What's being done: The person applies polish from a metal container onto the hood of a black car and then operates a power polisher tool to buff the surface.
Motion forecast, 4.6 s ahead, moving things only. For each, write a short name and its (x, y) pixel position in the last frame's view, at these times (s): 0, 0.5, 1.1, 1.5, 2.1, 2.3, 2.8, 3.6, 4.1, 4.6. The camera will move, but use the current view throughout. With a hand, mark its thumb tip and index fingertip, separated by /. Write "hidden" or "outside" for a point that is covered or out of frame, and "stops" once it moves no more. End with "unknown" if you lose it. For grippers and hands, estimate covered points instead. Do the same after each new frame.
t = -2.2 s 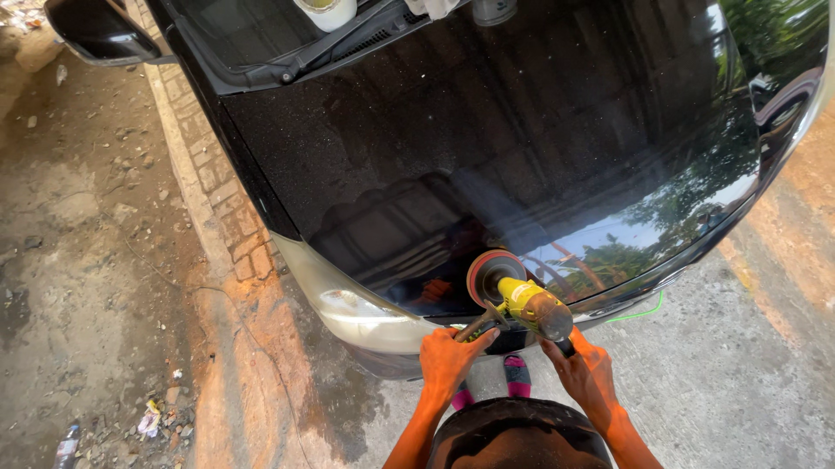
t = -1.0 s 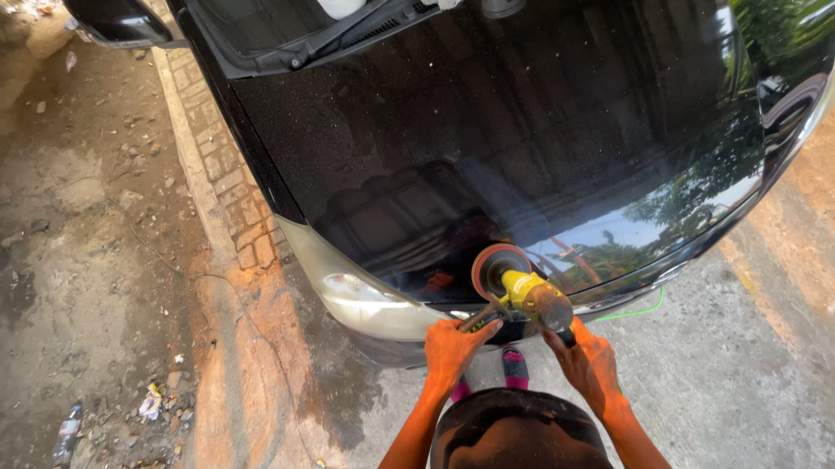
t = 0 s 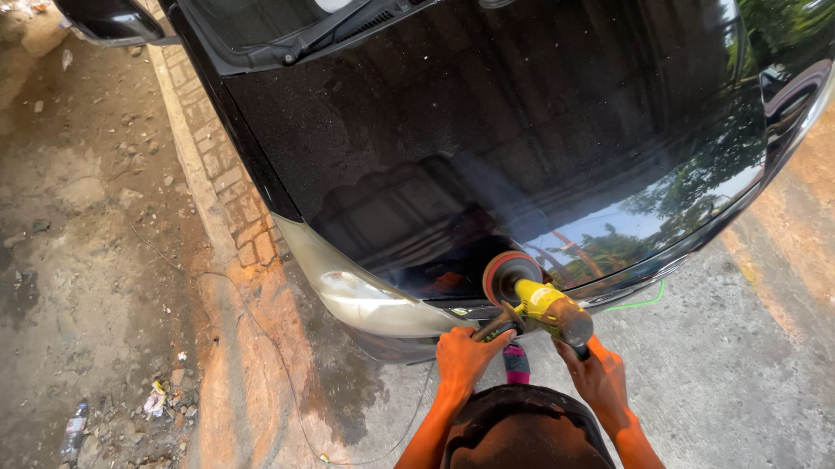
green and gray power polisher: (540, 304) (470, 329) (507, 331) (544, 320) (424, 313) (424, 315) (405, 295) (416, 286) (449, 212) (485, 202)
left hand: (512, 335)/(482, 349) (449, 363)/(433, 379) (481, 364)/(464, 366) (514, 350)/(492, 354) (421, 351)/(419, 371) (423, 356)/(420, 383) (397, 339)/(396, 364) (400, 325)/(397, 352) (432, 250)/(421, 284) (466, 241)/(454, 273)
right hand: (559, 344)/(564, 335) (495, 365)/(511, 350) (528, 372)/(543, 357) (565, 365)/(576, 352) (451, 339)/(475, 320) (452, 341)/(477, 325) (434, 321)/(459, 310) (437, 309)/(470, 300) (468, 235)/(507, 237) (509, 229)/(543, 232)

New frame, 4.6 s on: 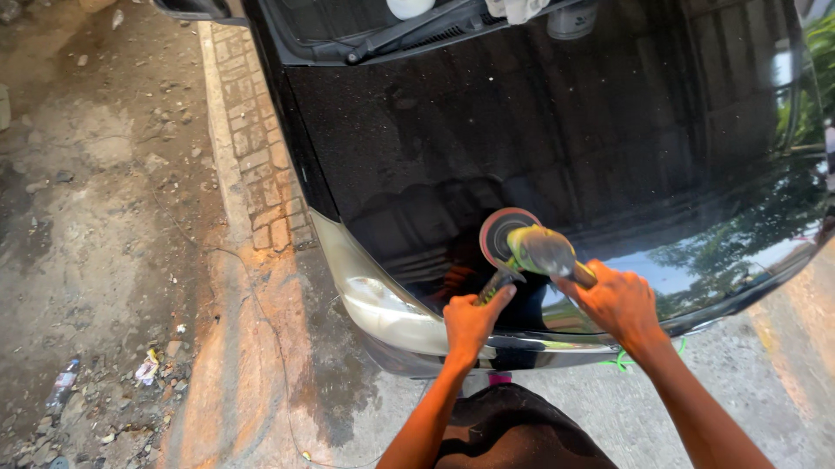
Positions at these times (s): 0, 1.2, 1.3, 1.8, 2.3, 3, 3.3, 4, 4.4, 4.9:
green and gray power polisher: (534, 249) (489, 374) (506, 369) (522, 363) (521, 336) (479, 172) (429, 123) (370, 45) (396, 65) (460, 136)
left hand: (511, 289)/(490, 318) (468, 413)/(450, 429) (479, 408)/(460, 421) (490, 398)/(465, 408) (489, 368)/(469, 381) (472, 213)/(460, 240) (423, 158)/(417, 193) (364, 82)/(364, 130) (388, 101)/(387, 142) (452, 173)/(441, 208)
right hand: (557, 281)/(590, 287) (518, 412)/(536, 398) (534, 417)/(551, 403) (539, 414)/(558, 392) (540, 376)/(558, 364) (510, 191)/(538, 180) (455, 140)/(490, 129) (395, 66)/(429, 53) (421, 83)/(454, 73) (489, 156)/(520, 145)

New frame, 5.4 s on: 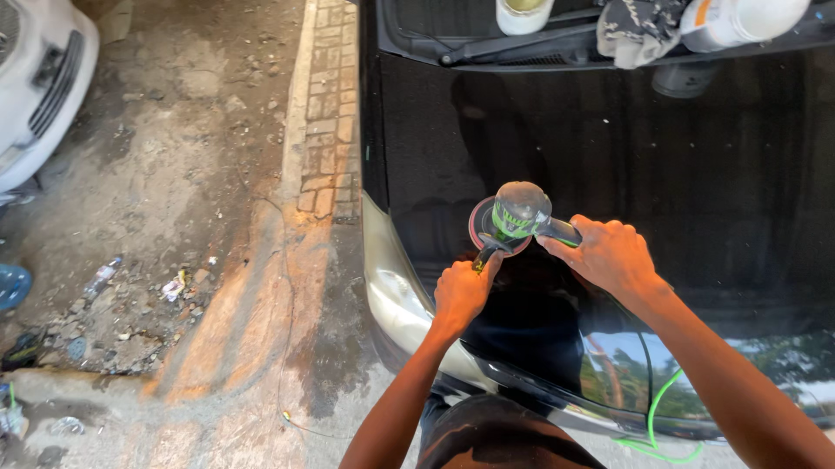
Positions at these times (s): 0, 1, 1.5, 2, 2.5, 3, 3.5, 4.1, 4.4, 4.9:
green and gray power polisher: (517, 216) (450, 74) (440, 38) (489, 84) (517, 165) (494, 208) (442, 119) (402, 61) (391, 59) (400, 135)
left hand: (501, 253)/(480, 277) (434, 103)/(419, 144) (424, 72)/(409, 113) (472, 115)/(453, 158) (503, 199)/(482, 229) (485, 243)/(469, 271) (427, 152)/(414, 193) (389, 93)/(381, 132) (380, 90)/(373, 132) (389, 167)/(380, 199)
right hand: (544, 245)/(580, 239) (472, 93)/(503, 91) (460, 60)/(495, 61) (512, 110)/(547, 114) (541, 190)/(573, 194) (522, 232)/(556, 232) (466, 143)/(499, 139) (419, 81)/(455, 81) (407, 77)/(445, 79) (420, 152)/(453, 149)

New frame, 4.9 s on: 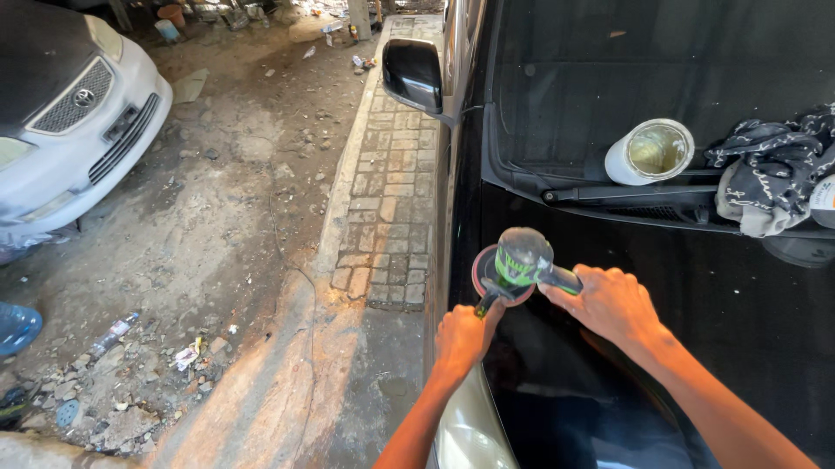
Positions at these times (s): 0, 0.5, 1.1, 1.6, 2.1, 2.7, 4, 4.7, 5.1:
green and gray power polisher: (519, 263) (533, 369) (574, 458) (579, 331) (580, 208) (692, 279) (628, 313) (584, 237) (597, 368)
left hand: (504, 299)/(480, 324) (522, 412)/(495, 442) outside (564, 375)/(529, 404) (565, 244)/(533, 277) (673, 318)/(622, 338) (615, 355)/(575, 380) (567, 278)/(530, 304) (583, 413)/(547, 432)
right hand: (546, 290)/(583, 291) (568, 406)/(606, 402) outside (615, 371)/(661, 377) (606, 238)/(647, 242) (725, 318)/(766, 325) (662, 355)/(703, 355) (613, 269)/(657, 272) (637, 413)/(676, 407)

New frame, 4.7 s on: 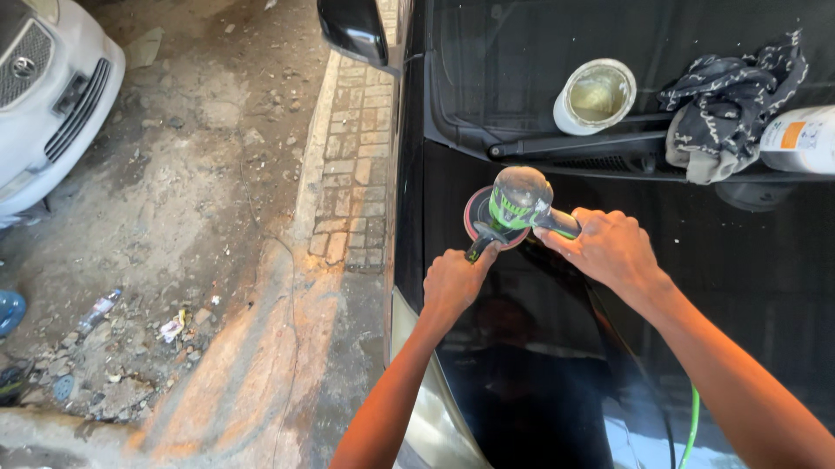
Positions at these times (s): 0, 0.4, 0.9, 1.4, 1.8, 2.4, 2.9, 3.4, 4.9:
green and gray power polisher: (515, 205) (529, 332) (517, 430) (461, 367) (448, 268) (444, 180) (456, 297) (479, 424) (481, 249)
left hand: (499, 247)/(470, 274) (515, 375)/(487, 395) outside (453, 411)/(435, 436) (437, 308)/(418, 333) (430, 218)/(412, 245) (446, 336)/(428, 359) (472, 468)/outside (473, 288)/(445, 313)
right hand: (542, 235)/(585, 235) (563, 372)/(601, 363) outside/(587, 459) (500, 405)/(529, 392) (481, 297)/(514, 296) (472, 206)/(509, 213) (491, 327)/(519, 323) outside/(551, 449) (518, 277)/(557, 283)

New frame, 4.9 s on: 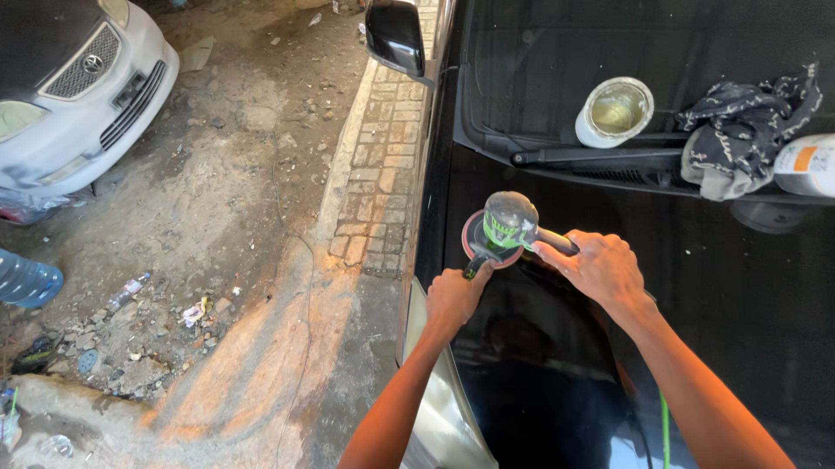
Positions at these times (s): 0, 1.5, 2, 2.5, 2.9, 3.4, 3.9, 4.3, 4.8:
green and gray power polisher: (505, 225) (577, 328) (620, 391) (607, 215) (617, 165) (666, 236) (696, 370) outside outside
left hand: (495, 262)/(467, 287) (564, 371)/(529, 389) (608, 440)/(571, 455) (591, 255)/(558, 289) (597, 200)/(563, 229) (645, 278)/(601, 303) (679, 419)/(624, 430) outside outside
right hand: (538, 251)/(576, 260) (619, 367)/(658, 373) (666, 440)/(705, 441) (643, 244)/(678, 255) (648, 189)/(675, 202) (702, 269)/(744, 282) (745, 421)/(788, 433) outside outside

